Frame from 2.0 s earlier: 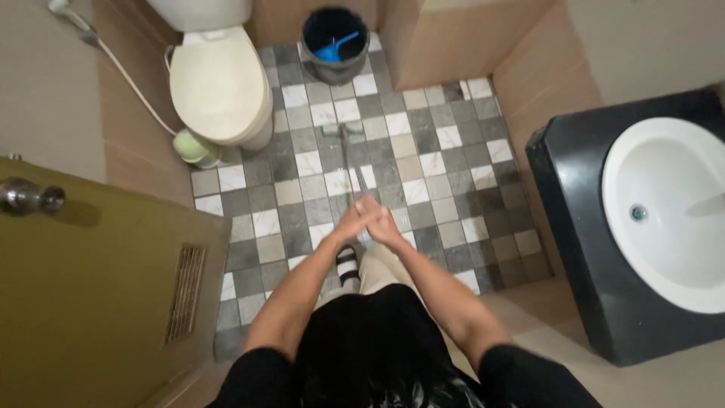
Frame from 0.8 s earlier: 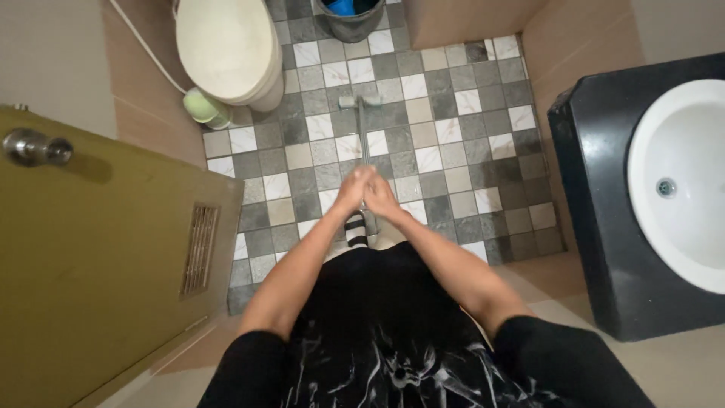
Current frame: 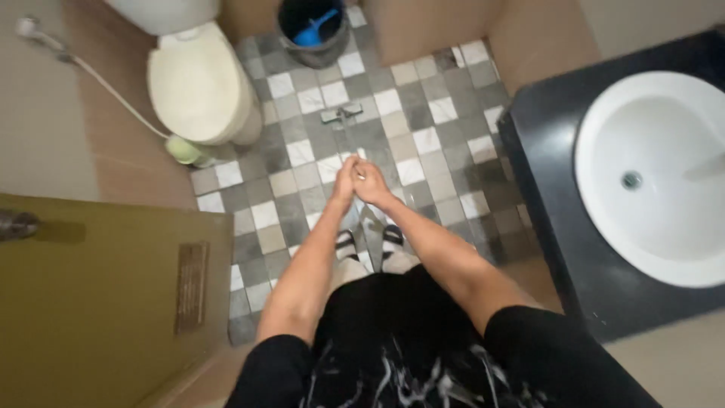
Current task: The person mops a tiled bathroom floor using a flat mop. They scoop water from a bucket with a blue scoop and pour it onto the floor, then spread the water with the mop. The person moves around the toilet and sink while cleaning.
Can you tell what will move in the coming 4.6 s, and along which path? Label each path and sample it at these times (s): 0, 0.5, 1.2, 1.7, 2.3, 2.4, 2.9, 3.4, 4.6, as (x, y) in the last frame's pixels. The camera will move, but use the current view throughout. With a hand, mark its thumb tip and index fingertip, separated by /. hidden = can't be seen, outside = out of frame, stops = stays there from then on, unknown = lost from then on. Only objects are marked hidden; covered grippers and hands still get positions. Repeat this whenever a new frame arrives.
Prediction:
long-handled floor scrub mop: (348, 134) (359, 112) (377, 130) (381, 138) (412, 154) (412, 141) (416, 162) (435, 184) (438, 188)
left hand: (358, 155)/(365, 160) (372, 192)/(379, 193) (400, 205)/(405, 206) (390, 181)/(399, 186) (419, 204)/(425, 202) (417, 200)/(424, 200) (438, 209)/(437, 207) (460, 237)/(458, 241) (469, 242)/(468, 241)
right hand: (351, 180)/(352, 185) (364, 158)/(366, 161) (379, 185)/(376, 195) (383, 195)/(380, 204) (404, 214)/(403, 216) (402, 201)/(398, 204) (424, 221)/(426, 222) (436, 252)/(436, 259) (451, 251)/(456, 267)

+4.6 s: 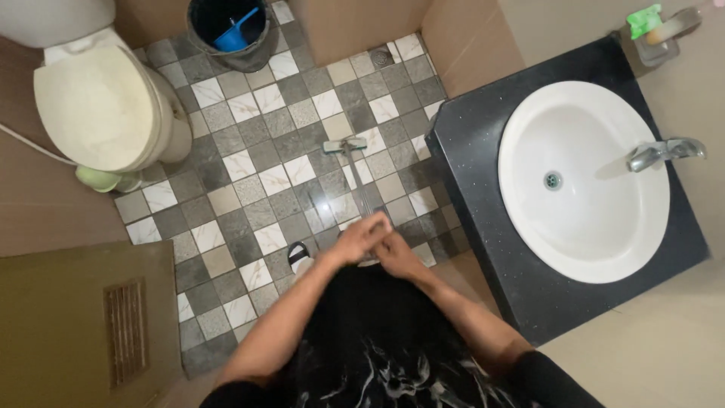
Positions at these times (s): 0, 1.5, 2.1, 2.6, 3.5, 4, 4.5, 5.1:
long-handled floor scrub mop: (356, 176) (290, 153) (235, 135) (198, 132) (177, 149) (156, 139) (140, 143) (197, 160)
left hand: (385, 228)/(388, 227) (322, 212)/(321, 208) (277, 203)/(273, 197) (251, 195)/(246, 197) (233, 192)/(241, 197) (226, 188)/(233, 187) (177, 204)/(178, 207) (260, 203)/(258, 195)
right hand: (368, 238)/(373, 253) (294, 232)/(293, 233) (227, 213)/(226, 210) (192, 211)/(190, 207) (168, 216)/(173, 213) (168, 198)/(175, 194) (152, 195)/(165, 198) (215, 211)/(222, 212)

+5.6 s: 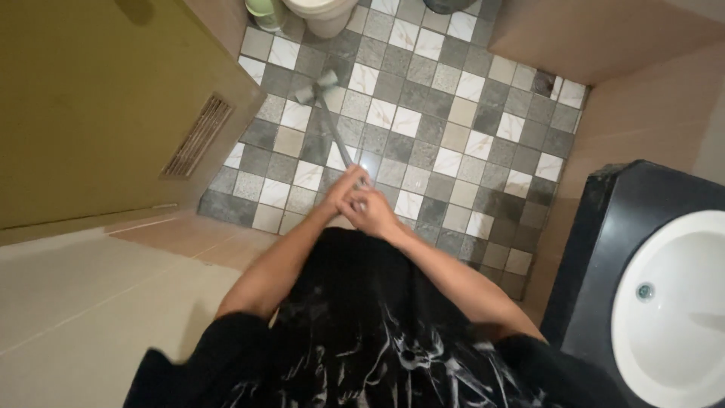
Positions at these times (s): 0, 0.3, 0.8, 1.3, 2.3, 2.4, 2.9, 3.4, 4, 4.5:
long-handled floor scrub mop: (332, 125) (342, 146) (361, 150) (360, 134) (283, 124) (287, 134) (273, 130) (271, 133) (276, 141) (274, 132)
left hand: (363, 191)/(368, 193) (382, 216)/(381, 209) (392, 203)/(393, 202) (392, 202)/(394, 189) (341, 173)/(343, 174) (340, 181)/(344, 182) (324, 177)/(326, 174) (325, 171)/(325, 179) (350, 171)/(346, 171) (338, 172)/(336, 173)
right hand: (341, 215)/(345, 216) (356, 237)/(359, 235) (360, 229)/(364, 230) (363, 214)/(366, 214) (322, 210)/(322, 206) (318, 218)/(319, 215) (294, 202)/(296, 199) (296, 191)/(306, 191) (302, 174)/(301, 167) (309, 186)/(312, 181)

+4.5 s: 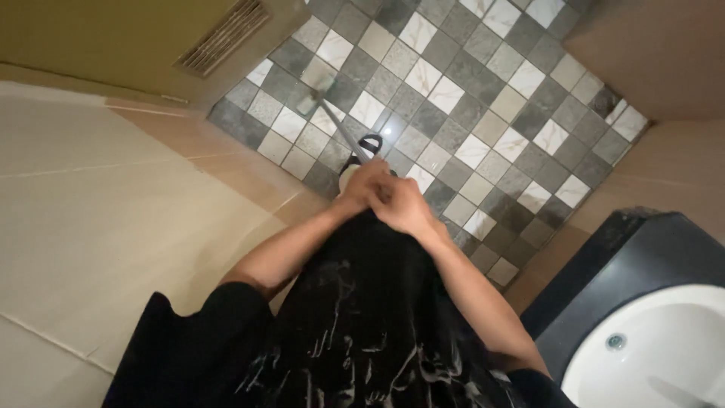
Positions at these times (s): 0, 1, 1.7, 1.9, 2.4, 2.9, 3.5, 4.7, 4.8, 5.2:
long-handled floor scrub mop: (341, 127) (364, 130) (383, 118) (381, 98) (403, 110) (422, 133) (478, 193) (452, 224) (436, 223) (435, 215)
left hand: (390, 180)/(386, 179) (410, 207)/(406, 196) (407, 198)/(406, 198) (398, 187)/(398, 188) (412, 186)/(411, 192) (412, 223)/(413, 217) (423, 259)/(432, 242) (367, 248)/(371, 235) (352, 247)/(359, 238) (356, 252)/(360, 241)
right hand: (367, 193)/(370, 188) (384, 202)/(385, 201) (382, 210)/(382, 210) (375, 202)/(375, 201) (395, 205)/(393, 205) (391, 228)/(390, 229) (405, 271)/(405, 268) (362, 234)/(362, 238) (340, 237)/(343, 240) (351, 235)/(348, 240)

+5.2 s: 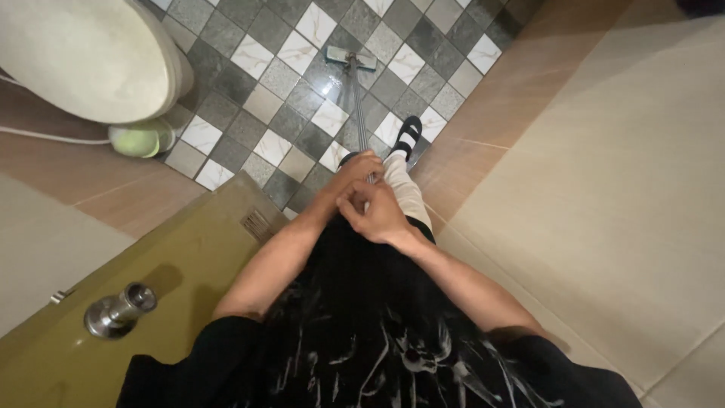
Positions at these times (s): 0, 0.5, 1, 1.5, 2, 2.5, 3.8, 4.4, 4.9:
long-handled floor scrub mop: (358, 103) (343, 126) (352, 128) (367, 129) (380, 125) (387, 114) (410, 30) outside outside
left hand: (385, 191)/(378, 182) (388, 197)/(373, 194) (385, 195)/(371, 190) (374, 211)/(373, 188) (382, 192)/(381, 177) (370, 212)/(376, 191) (407, 140)/(401, 128) (436, 71)/(433, 71) (470, 72)/(454, 72)
right hand: (340, 208)/(345, 211) (342, 209)/(352, 221) (336, 207)/(348, 218) (342, 205)/(350, 214) (347, 196)/(357, 204) (336, 222)/(346, 228) (373, 134)/(380, 140) (445, 58)/(452, 80) (446, 69)/(455, 81)

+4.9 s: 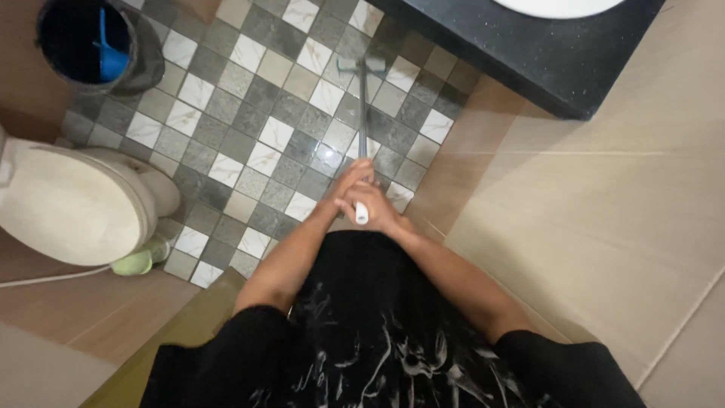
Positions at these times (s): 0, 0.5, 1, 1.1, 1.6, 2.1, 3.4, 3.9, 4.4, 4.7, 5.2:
long-handled floor scrub mop: (364, 111) (354, 80) (329, 107) (322, 99) (309, 115) (315, 148) (311, 153) (302, 167) (286, 161) (235, 138) (208, 111)
left hand: (375, 186)/(367, 184) (365, 155)/(370, 150) (356, 180)/(360, 180) (355, 168)/(355, 168) (349, 182)/(351, 173) (365, 213)/(359, 214) (347, 227)/(344, 218) (345, 227)/(337, 234) (321, 224)/(317, 220) (289, 208)/(286, 209) (259, 173)/(267, 170)
right hand: (338, 201)/(350, 207) (333, 179)/(348, 178) (325, 223)/(345, 211) (322, 210)/(342, 197) (324, 233)/(342, 216) (326, 254)/(352, 248) (309, 247)/(332, 248) (314, 260)/(334, 260) (287, 260)/(305, 261) (251, 247)/(261, 243) (215, 214)/(229, 215)

